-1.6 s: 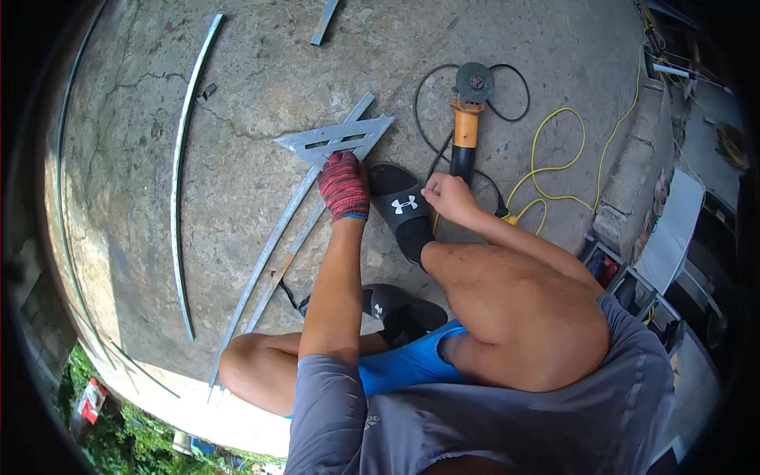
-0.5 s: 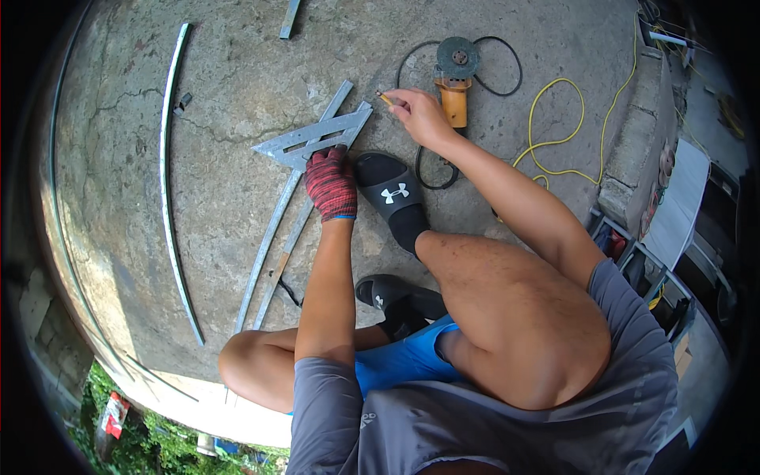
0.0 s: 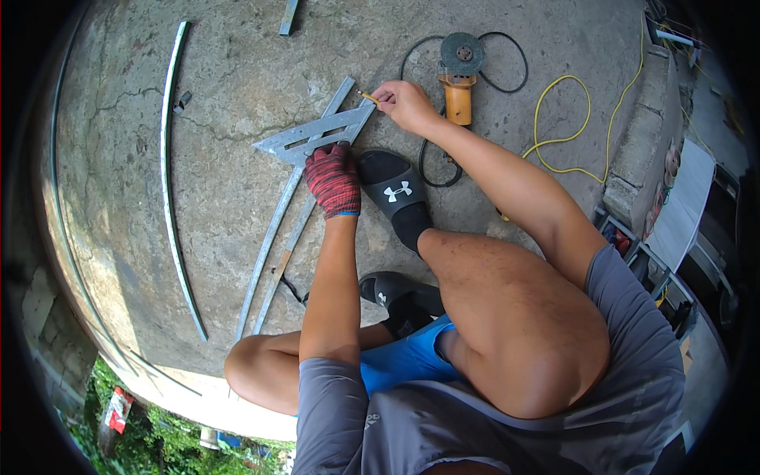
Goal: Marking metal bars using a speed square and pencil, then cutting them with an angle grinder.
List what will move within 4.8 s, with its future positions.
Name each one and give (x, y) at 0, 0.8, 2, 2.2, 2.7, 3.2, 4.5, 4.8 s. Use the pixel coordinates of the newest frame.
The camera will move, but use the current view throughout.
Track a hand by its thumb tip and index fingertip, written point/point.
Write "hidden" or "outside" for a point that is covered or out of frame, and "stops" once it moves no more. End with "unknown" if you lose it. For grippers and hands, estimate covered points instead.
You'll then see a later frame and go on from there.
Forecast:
yellow pencil: (369, 97) (368, 100) (373, 95) (375, 79) (368, 92) (370, 91) (385, 88) (388, 72)
right hand: (380, 104)/(376, 98) (380, 108)/(377, 102) (382, 101)/(379, 93) (373, 84)/(375, 79) (367, 95)/(368, 93) (369, 95)/(371, 91) (384, 93)/(385, 89) (383, 77)/(384, 76)

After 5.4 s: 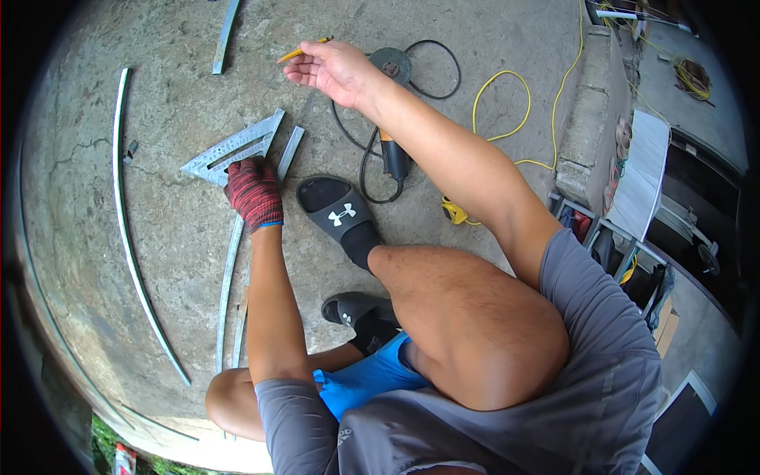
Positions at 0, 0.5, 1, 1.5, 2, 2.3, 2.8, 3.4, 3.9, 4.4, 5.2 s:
yellow pencil: (304, 49) (313, 85) (295, 94) (288, 106) (285, 109) (286, 109) (286, 108) (284, 98) (289, 95) (297, 94) (285, 99)
right hand: (305, 41)/(295, 52) (305, 84)/(307, 86) (293, 98)/(295, 96) (295, 110)/(294, 102) (299, 112)/(295, 107) (299, 114)/(295, 109) (299, 114)/(295, 108) (280, 107)/(283, 100) (286, 103)/(290, 97) (294, 101)/(297, 95) (278, 112)/(283, 106)

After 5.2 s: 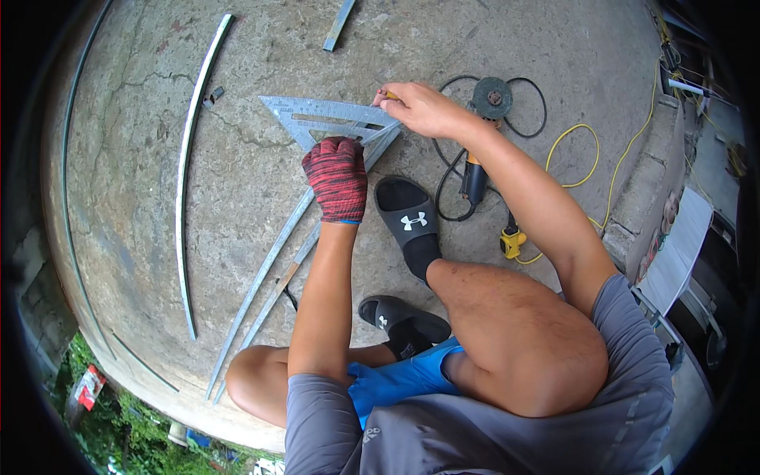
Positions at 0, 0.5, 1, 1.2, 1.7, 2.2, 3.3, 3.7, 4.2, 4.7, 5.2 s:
metal speed square: (327, 122) (381, 21) (378, 27) (382, 26) (380, 31) (380, 34) (347, 80) (327, 206) (354, 153) stops
yellow pencil: (389, 96) (461, 33) (461, 38) (465, 38) (467, 44) (465, 45) (430, 91) (409, 119) (389, 147) (398, 130) (387, 102)
long galvanized metal bar: (286, 230) (278, 242) (268, 241) (269, 241) (276, 240) (278, 230) stops
long galvanized metal bar with rust patch: (300, 254) (300, 254) (300, 254) (300, 254) (300, 254) (296, 258) (286, 273) stops
left hand: (357, 151)/(355, 146) (329, 184)/(309, 170) (313, 175)/(303, 162) (315, 174)/(307, 158) (324, 181)/(311, 168) (349, 196)/(335, 185) (334, 184)/(324, 173) (335, 178)/(343, 165) (334, 127)/(332, 117) (336, 160)/(337, 128) (330, 154)/(335, 126)
right hand: (381, 107)/(385, 103) (426, 38)/(425, 35) (428, 42)/(425, 38) (431, 41)/(429, 39) (434, 47)/(431, 43) (431, 50)/(429, 44) (405, 91)/(403, 88) (355, 158)/(350, 157) (381, 154)/(382, 149) (390, 129)/(386, 126) (384, 106)/(376, 99)

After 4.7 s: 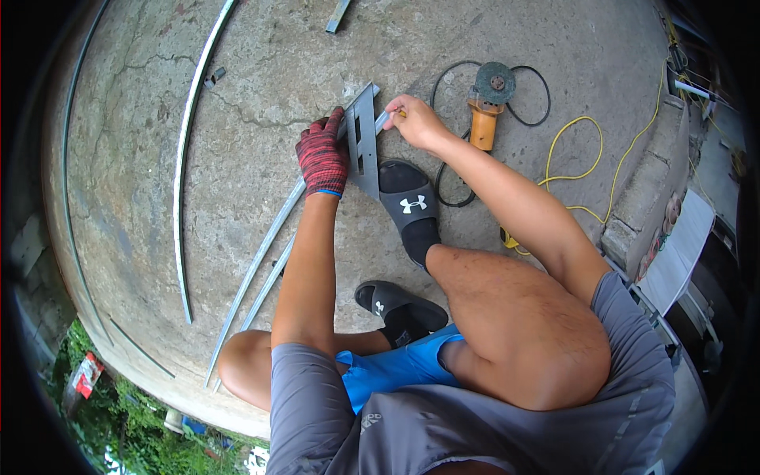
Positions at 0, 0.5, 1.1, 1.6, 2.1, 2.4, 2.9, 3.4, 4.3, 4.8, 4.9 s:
yellow pencil: (400, 114) (390, 86) (360, 72) (358, 74) (359, 74) (359, 74) (367, 60) (376, 68) (377, 90) (374, 95) (375, 87)
left hand: (337, 142)/(339, 109) (332, 136)/(337, 108) (324, 133)/(329, 102) (326, 132)/(330, 101) stops
right hand: (393, 113)/(389, 110) (387, 89)/(379, 82) (367, 78)/(367, 69) (366, 81)/(365, 75) (366, 82)/(364, 76) (366, 81)/(365, 76) (368, 69)/(372, 62) (370, 69)/(380, 67) (376, 94)/(384, 89) (373, 99)/(382, 95) (374, 90)/(382, 87)

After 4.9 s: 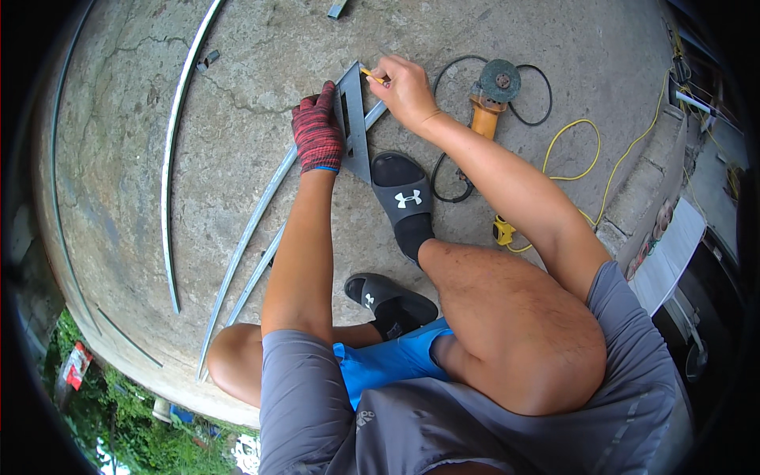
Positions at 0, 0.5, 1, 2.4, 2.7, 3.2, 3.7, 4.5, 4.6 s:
metal speed square: (350, 120) (348, 120) (349, 159) (351, 146) stops
yellow pencil: (374, 77) (388, 83) (400, 107) (367, 82) (365, 89) (365, 88) (364, 90) (385, 82) (380, 90)
left hand: (325, 113)/(332, 84) (324, 115)/(328, 86) (326, 144)/(327, 122) (319, 150)/(319, 118) (321, 148)/(321, 116) (323, 144)/(327, 113) stops
right hand: (373, 80)/(382, 77) (384, 90)/(396, 87) (393, 106)/(395, 103) (371, 93)/(367, 86) (372, 94)/(364, 87) (372, 95)/(366, 87) (371, 96)/(368, 89) (378, 85)/(388, 77) (377, 90)/(386, 83)

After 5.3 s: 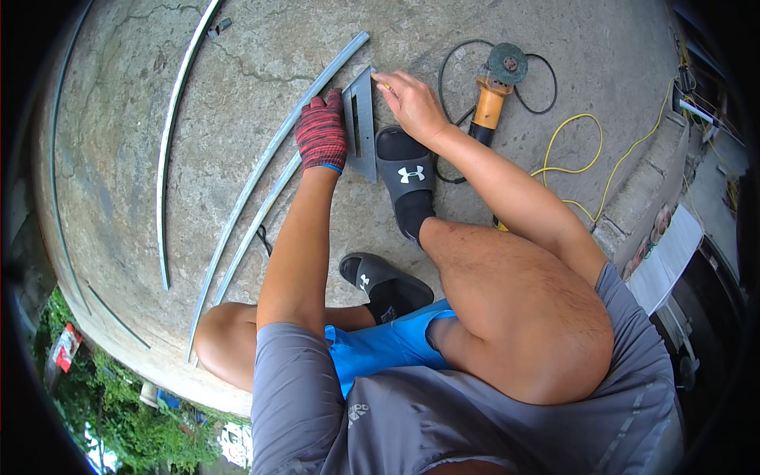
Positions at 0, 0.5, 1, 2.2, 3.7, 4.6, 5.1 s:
metal speed square: (359, 122) (361, 121) (361, 123) (334, 129) (358, 122) (353, 121) (237, 123)
yellow pencil: (385, 85) (388, 79) (387, 74) (408, 91) (404, 88) (371, 137) (397, 145)
right hand: (383, 88)/(379, 75) (386, 80)/(380, 67) (386, 77)/(381, 65) (416, 93)/(412, 85) (409, 88)/(400, 80) (377, 139)/(376, 128) (396, 149)/(396, 141)

